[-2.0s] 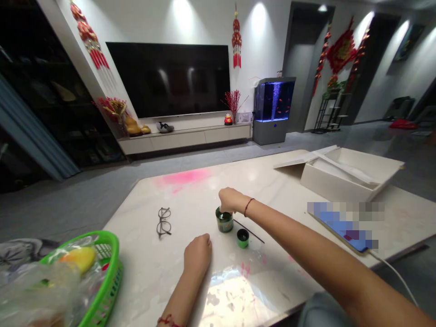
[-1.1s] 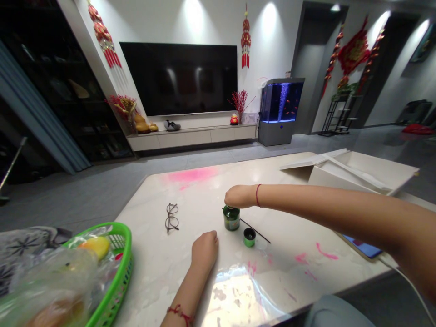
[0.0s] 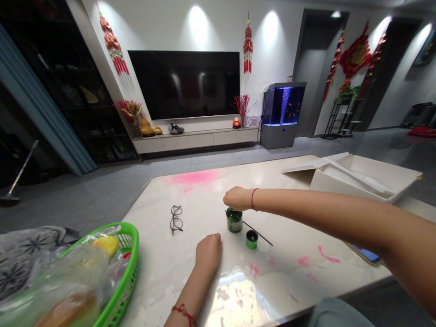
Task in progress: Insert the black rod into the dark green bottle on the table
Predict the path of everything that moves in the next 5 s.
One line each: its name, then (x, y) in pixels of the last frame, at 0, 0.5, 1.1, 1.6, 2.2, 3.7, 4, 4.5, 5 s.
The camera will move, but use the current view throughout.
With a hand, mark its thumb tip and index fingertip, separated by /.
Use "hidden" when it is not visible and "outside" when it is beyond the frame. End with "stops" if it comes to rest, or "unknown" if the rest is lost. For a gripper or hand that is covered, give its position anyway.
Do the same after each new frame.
shiny green bottle cap: (252, 239) (252, 239) (252, 239) (252, 239) (252, 239) (252, 245) (240, 223) (230, 205) (232, 205)
left hand: (217, 242)/(219, 247) (217, 243)/(218, 248) (218, 243)/(219, 248) (217, 243)/(219, 248) (217, 243)/(219, 249) (218, 243)/(220, 249) (219, 242)/(221, 249) (222, 239)/(223, 240) (236, 234)/(226, 215)
right hand: (232, 206)/(231, 206) (232, 207)/(229, 207) (236, 206)/(231, 205) (235, 207)/(232, 209) (234, 209)/(228, 210) (251, 254)/(251, 240) (242, 218)/(239, 216) (233, 214)/(232, 195) (258, 188)/(250, 196)

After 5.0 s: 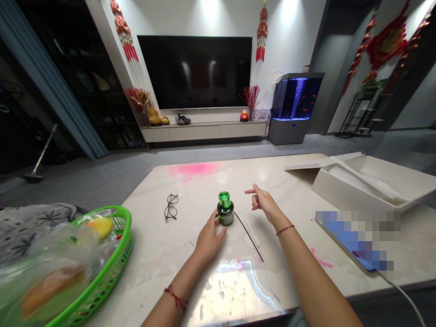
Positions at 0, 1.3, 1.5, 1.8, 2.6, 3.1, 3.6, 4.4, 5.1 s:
dark green glass bottle: (225, 214) (227, 215) (227, 214) (226, 215) (223, 215) (218, 225) (211, 233) (212, 229) (213, 228)
shiny green bottle cap: (224, 199) (226, 201) (226, 201) (226, 200) (224, 201) (216, 211) (209, 218) (211, 214) (213, 212)
thin black rod: (249, 235) (249, 235) (249, 235) (249, 235) (249, 235) (249, 235) (232, 232) (230, 240) (229, 229)
thin white rod: (251, 232) (251, 232) (251, 232) (251, 232) (246, 227) (243, 224) (234, 226) (230, 229) (234, 231)
left hand: (226, 228)/(218, 208) (228, 224)/(221, 207) (230, 222)/(224, 205) (230, 222)/(224, 208) (229, 224)/(224, 210) (221, 237)/(218, 218) (215, 247)/(210, 228) (216, 241)/(209, 224) (217, 240)/(212, 223)
right hand: (252, 184)/(243, 192) (234, 190)/(232, 188) (231, 191)/(229, 187) (246, 183)/(239, 189) (219, 206)/(221, 196) (242, 220)/(244, 214) (237, 233)/(233, 222) (230, 233)/(230, 226) (235, 224)/(233, 220)

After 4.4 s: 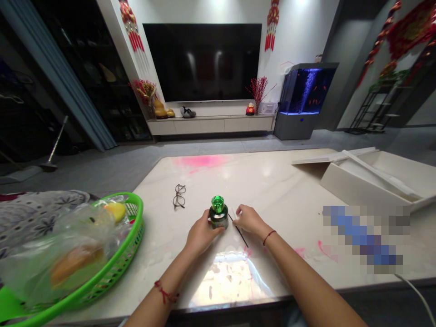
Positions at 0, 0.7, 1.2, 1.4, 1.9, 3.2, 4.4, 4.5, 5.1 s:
dark green glass bottle: (219, 217) (220, 216) (221, 215) (222, 214) (225, 204) (224, 204) (228, 229) stops
shiny green bottle cap: (217, 203) (219, 202) (220, 202) (221, 200) (225, 191) (224, 191) (228, 211) stops
thin black rod: (236, 228) (235, 218) (235, 218) (236, 216) (241, 203) hidden (242, 200) stops
thin white rod: (236, 218) (240, 220) (240, 221) (239, 214) (244, 203) hidden hidden hidden (250, 214)
left hand: (223, 229)/(216, 213) (224, 227)/(219, 211) (222, 228)/(219, 211) (222, 227)/(220, 214) (225, 216)/(221, 203) (219, 210)/(217, 196) (223, 230)/(222, 217) (224, 234)/(222, 218) (226, 232)/(224, 219)
right hand: (237, 222)/(237, 215) (242, 214)/(239, 209) (244, 207)/(243, 207) (238, 218)/(236, 210) (243, 206)/(241, 207) (222, 202)/(228, 185) (228, 222)/(226, 210) (227, 221)/(227, 212) (266, 221)/(253, 229)

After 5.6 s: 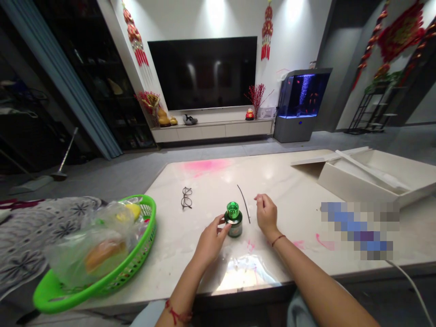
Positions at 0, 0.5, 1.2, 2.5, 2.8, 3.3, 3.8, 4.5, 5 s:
left hand: (230, 226)/(228, 215) (235, 225)/(230, 212) (241, 225)/(232, 213) (230, 216)/(231, 216) (232, 214)/(233, 213) (232, 216)/(231, 212) (233, 221)/(231, 215) stops
right hand: (260, 197)/(255, 204) (228, 210)/(235, 204) (230, 212)/(231, 207) (235, 207)/(236, 205) (236, 205)/(233, 204) (236, 210)/(236, 205) (235, 213)/(238, 203) (237, 212)/(236, 204) (240, 214)/(235, 202)

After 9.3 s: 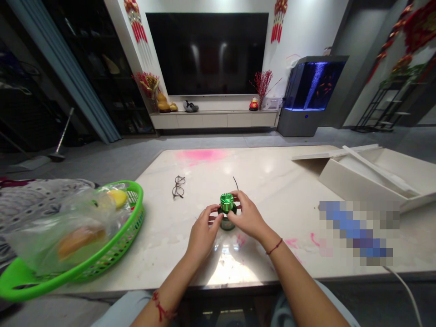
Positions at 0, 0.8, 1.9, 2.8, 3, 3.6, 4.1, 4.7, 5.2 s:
shiny green bottle cap: (227, 202) (227, 202) (230, 196) (250, 207) (249, 213) (251, 218) stops
right hand: (229, 211)/(227, 196) (229, 213)/(226, 195) (228, 206)/(228, 191) (249, 213)/(248, 206) (250, 219)/(247, 212) (253, 229)/(247, 215) (244, 200)/(244, 202) (247, 201)/(249, 207) (245, 202)/(251, 206)

